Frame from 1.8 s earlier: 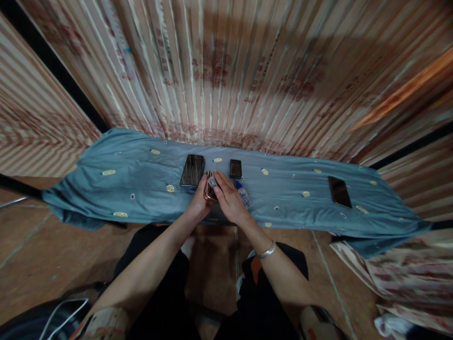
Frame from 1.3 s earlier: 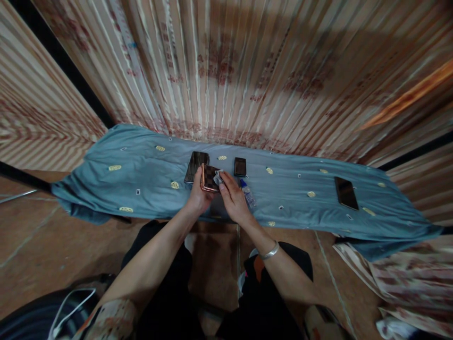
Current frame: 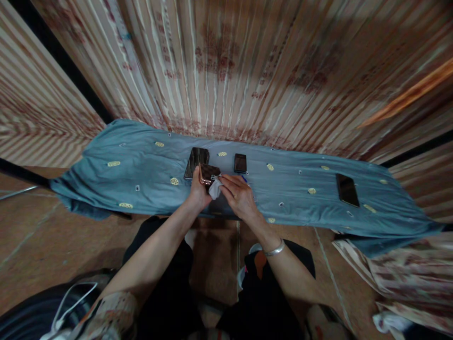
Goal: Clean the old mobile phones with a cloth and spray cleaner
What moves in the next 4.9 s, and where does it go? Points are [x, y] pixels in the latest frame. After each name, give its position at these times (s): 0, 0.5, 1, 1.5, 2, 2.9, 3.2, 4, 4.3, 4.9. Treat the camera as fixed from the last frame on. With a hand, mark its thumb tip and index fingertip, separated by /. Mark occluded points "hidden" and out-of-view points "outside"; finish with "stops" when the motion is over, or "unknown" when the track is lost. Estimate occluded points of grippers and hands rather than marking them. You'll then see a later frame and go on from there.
checkered flip phone with rose-gold edges: [210, 175] [215, 174] [215, 172] [217, 171] [219, 172] [230, 184] [225, 183] [213, 175] [210, 173] [215, 174]
small grey cleaning cloth: [215, 188] [208, 184] [216, 184] [217, 186] [222, 182] [231, 174] [232, 180] [220, 177] [217, 182] [212, 179]
left hand: [199, 166]/[213, 167] [208, 166]/[212, 176] [207, 160]/[215, 167] [215, 161]/[217, 167] [223, 166]/[222, 169] [232, 175]/[231, 174] [228, 172]/[229, 178] [205, 162]/[214, 164] [201, 160]/[212, 165] [206, 166]/[214, 169]
right hand: [220, 186]/[214, 179] [213, 187]/[207, 179] [220, 187]/[214, 177] [217, 184]/[214, 175] [223, 181]/[219, 172] [235, 174]/[227, 165] [235, 174]/[226, 168] [224, 184]/[218, 173] [221, 189]/[214, 177] [215, 188]/[210, 176]

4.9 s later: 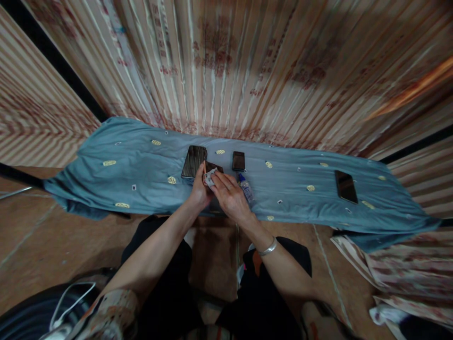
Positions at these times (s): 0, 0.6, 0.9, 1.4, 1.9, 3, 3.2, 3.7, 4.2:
checkered flip phone with rose-gold edges: [212, 173] [211, 175] [215, 180] [211, 173] [220, 172] [213, 173] [210, 173] [221, 182] [221, 178]
small grey cleaning cloth: [210, 178] [209, 178] [216, 173] [215, 173] hidden [229, 189] [237, 181] [224, 174] [216, 181]
left hand: [203, 164]/[211, 167] [206, 166]/[211, 169] [212, 167]/[219, 168] [208, 160]/[213, 163] [212, 160]/[217, 166] [199, 162]/[215, 162] [197, 162]/[212, 162] [213, 170]/[226, 172] [208, 168]/[222, 171]
right hand: [212, 187]/[207, 175] [213, 186]/[206, 174] [219, 180]/[214, 166] [207, 189]/[211, 169] [218, 184]/[218, 170] [229, 182]/[227, 182] [239, 175]/[237, 175] [223, 187]/[218, 174] [220, 193]/[211, 179]

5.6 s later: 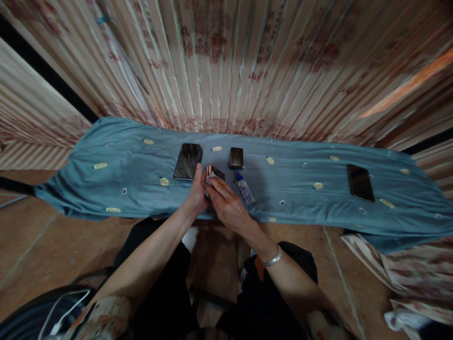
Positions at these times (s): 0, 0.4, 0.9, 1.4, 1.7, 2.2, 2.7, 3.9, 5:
checkered flip phone with rose-gold edges: [215, 177] [216, 177] [212, 176] [215, 176] [212, 175] [207, 175] [214, 196] [213, 181] [213, 178]
small grey cleaning cloth: [209, 184] [206, 191] [215, 187] [212, 187] [218, 189] [219, 189] [215, 186] [222, 181] [212, 188]
left hand: [200, 165]/[218, 171] [198, 165]/[220, 166] [191, 162]/[213, 164] [196, 163]/[217, 166] [192, 159]/[213, 163] [185, 159]/[206, 159] [204, 175]/[221, 177] [202, 171]/[215, 167] [204, 171]/[212, 170]
right hand: [214, 197]/[202, 186] [214, 194]/[203, 186] [220, 191]/[209, 184] [219, 193]/[207, 184] [224, 190]/[215, 183] [224, 186]/[213, 176] [218, 185]/[211, 174] [228, 183]/[221, 173] [217, 191]/[210, 185]

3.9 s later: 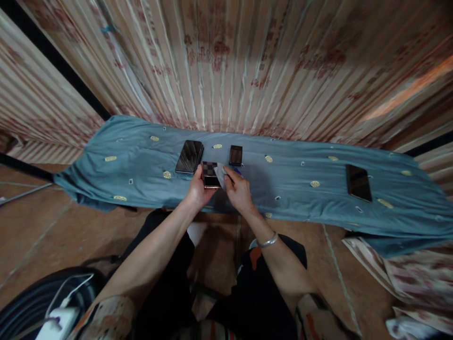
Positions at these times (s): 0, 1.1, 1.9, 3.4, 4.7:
small grey cleaning cloth: [220, 175] [211, 181] [211, 180] [205, 182] [212, 182]
left hand: [202, 165]/[214, 162] [204, 165]/[211, 164] [199, 162]/[205, 163] [197, 160]/[206, 168] [211, 167]/[209, 160]
right hand: [226, 177]/[220, 168] [215, 183]/[209, 178] [216, 183]/[210, 176] [207, 184]/[202, 176] [212, 179]/[210, 183]

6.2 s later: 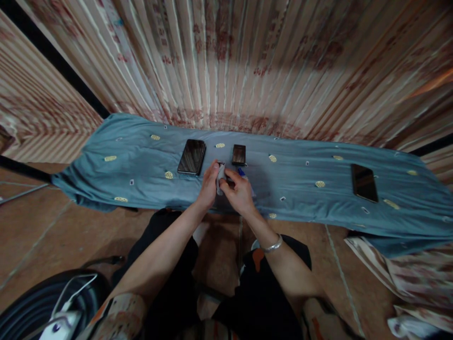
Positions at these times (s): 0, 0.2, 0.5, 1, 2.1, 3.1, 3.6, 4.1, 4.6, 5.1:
checkered flip phone with rose-gold edges: [220, 177] [215, 174] [214, 177] [215, 175] [209, 170] [216, 176] [217, 176] [214, 173] [219, 187] [225, 188]
small grey cleaning cloth: [220, 178] [216, 182] [212, 177] [221, 172] [219, 181] [219, 184] [214, 185] [218, 182] [221, 177] [229, 180]
left hand: [215, 164]/[219, 160] [210, 161]/[215, 163] [209, 169]/[216, 165] [206, 163]/[218, 159] [198, 161]/[215, 157] [205, 167]/[220, 163] [208, 169]/[217, 169] [204, 164]/[218, 162] [218, 171]/[223, 170] [221, 172]/[228, 173]
right hand: [220, 180]/[216, 172] [218, 182]/[212, 170] [217, 184]/[209, 168] [225, 178]/[222, 162] [225, 188]/[219, 174] [226, 185]/[217, 180] [221, 189]/[213, 181] [222, 185]/[217, 175] [226, 183]/[222, 169] [232, 178]/[225, 170]

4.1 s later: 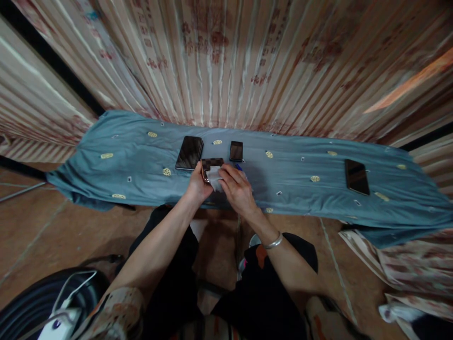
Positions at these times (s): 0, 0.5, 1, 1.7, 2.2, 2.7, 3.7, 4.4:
checkered flip phone with rose-gold edges: [212, 169] [217, 182] [223, 184] [224, 187] [220, 176] [217, 176] [209, 172] [214, 173]
small grey cleaning cloth: [215, 178] [219, 173] [227, 175] [225, 176] [232, 171] [226, 174] [220, 182] [213, 181]
left hand: [202, 160]/[216, 158] [215, 167]/[220, 166] [219, 168]/[225, 168] [222, 170]/[227, 171] [210, 163]/[216, 163] [207, 164]/[213, 163] [197, 161]/[214, 158] [204, 164]/[214, 164]
right hand: [220, 180]/[215, 171] [224, 178]/[219, 165] [229, 174]/[223, 166] [229, 175]/[221, 168] [235, 171]/[230, 165] [230, 175]/[225, 168] [224, 183]/[220, 172] [219, 183]/[214, 176]

